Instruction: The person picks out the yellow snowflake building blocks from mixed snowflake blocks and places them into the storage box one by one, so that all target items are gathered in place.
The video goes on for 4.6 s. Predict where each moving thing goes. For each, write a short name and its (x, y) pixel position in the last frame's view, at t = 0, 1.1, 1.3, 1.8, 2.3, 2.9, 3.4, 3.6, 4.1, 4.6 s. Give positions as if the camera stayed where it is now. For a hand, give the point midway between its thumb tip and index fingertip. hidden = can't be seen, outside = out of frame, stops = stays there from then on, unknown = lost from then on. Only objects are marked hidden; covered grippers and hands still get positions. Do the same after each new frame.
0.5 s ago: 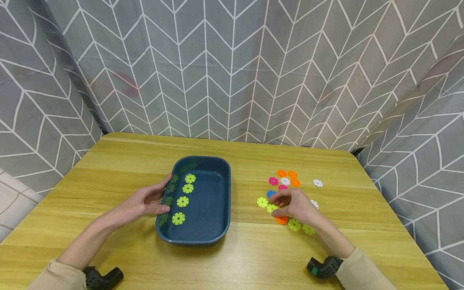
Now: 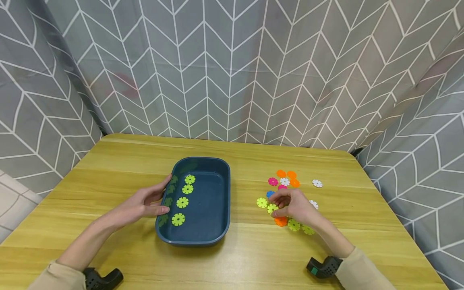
yellow snowflake block: (272, 209) (270, 208) (270, 208) (269, 205) (262, 199) (254, 193) (241, 190) (235, 191) (218, 195) (206, 198)
right hand: (270, 211) (269, 209) (270, 209) (270, 205) (262, 200) (254, 194) (241, 190) (236, 191) (218, 195) (205, 199)

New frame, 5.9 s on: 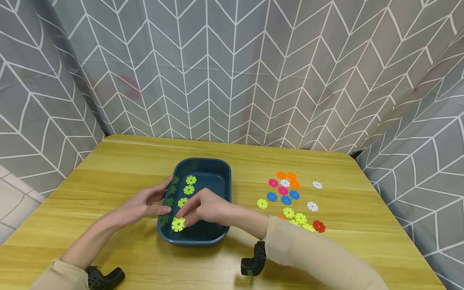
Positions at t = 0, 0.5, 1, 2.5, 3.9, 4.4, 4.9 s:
yellow snowflake block: (178, 225) (174, 233) (176, 234) stops
right hand: (177, 224) (173, 231) (175, 235) (177, 233) (180, 225) (193, 208) (220, 195)

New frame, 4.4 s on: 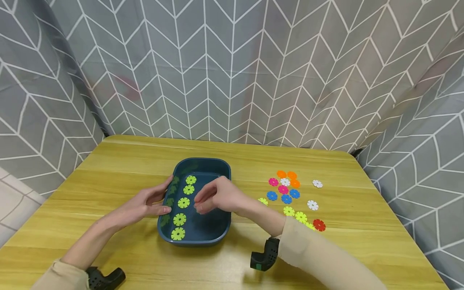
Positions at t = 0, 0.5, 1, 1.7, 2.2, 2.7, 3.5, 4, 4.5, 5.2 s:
yellow snowflake block: (289, 211) (289, 211) (289, 211) (289, 211) (289, 211) (289, 211) (288, 210) (285, 205) stops
right hand: (193, 208) (219, 195) (244, 188) (267, 192) (283, 201) (289, 202) (286, 209) (284, 206) stops

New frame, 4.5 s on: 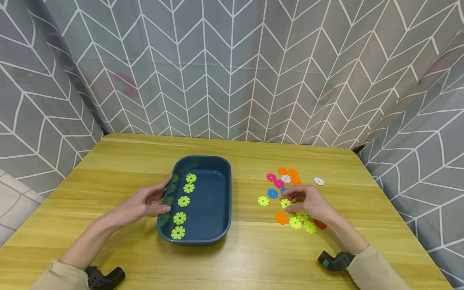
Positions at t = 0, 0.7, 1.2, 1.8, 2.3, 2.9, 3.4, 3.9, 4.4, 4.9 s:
yellow snowflake block: (286, 204) (286, 201) (284, 201) (277, 196) (268, 191) (251, 184) (235, 179) (222, 173) (210, 171) (203, 172)
right hand: (283, 204) (284, 203) (283, 202) (277, 197) (268, 192) (253, 185) (235, 178) (223, 173) (210, 171) (202, 170)

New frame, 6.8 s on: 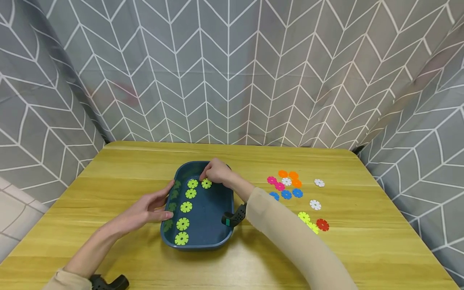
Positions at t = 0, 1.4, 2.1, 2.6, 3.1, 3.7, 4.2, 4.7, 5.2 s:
right hand: (202, 178) (201, 175) (202, 184) (224, 188) (248, 194) (264, 198) (267, 199) (266, 200) (264, 202)

